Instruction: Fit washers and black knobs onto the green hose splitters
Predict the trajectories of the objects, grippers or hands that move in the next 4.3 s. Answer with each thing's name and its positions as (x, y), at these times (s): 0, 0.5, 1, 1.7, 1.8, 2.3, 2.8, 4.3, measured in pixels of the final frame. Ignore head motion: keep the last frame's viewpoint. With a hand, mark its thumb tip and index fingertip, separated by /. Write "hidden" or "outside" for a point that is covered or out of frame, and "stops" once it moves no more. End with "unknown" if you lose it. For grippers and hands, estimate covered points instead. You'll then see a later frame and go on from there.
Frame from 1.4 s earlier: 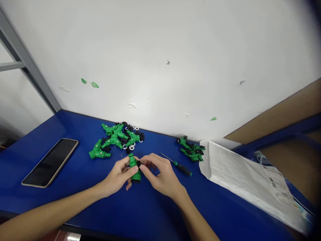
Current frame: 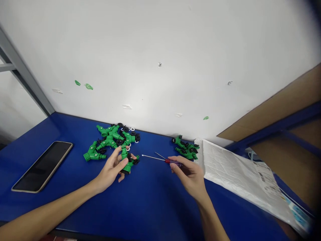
red-handled screwdriver: (166, 161) (157, 159) (156, 160) (156, 161) (157, 161) (157, 161) (158, 163) (155, 162)
left hand: (129, 158)/(130, 149) (129, 157)/(129, 149) (130, 158)/(130, 149) (131, 158)/(131, 151) (130, 158)/(130, 151) (130, 158)/(131, 152) (133, 162)/(133, 157) (132, 160)/(131, 157)
right hand: (170, 164)/(167, 160) (162, 163)/(158, 159) (162, 163)/(157, 159) (161, 163)/(157, 159) (162, 164)/(158, 160) (161, 164)/(157, 160) (163, 161)/(159, 160) (159, 164)/(157, 160)

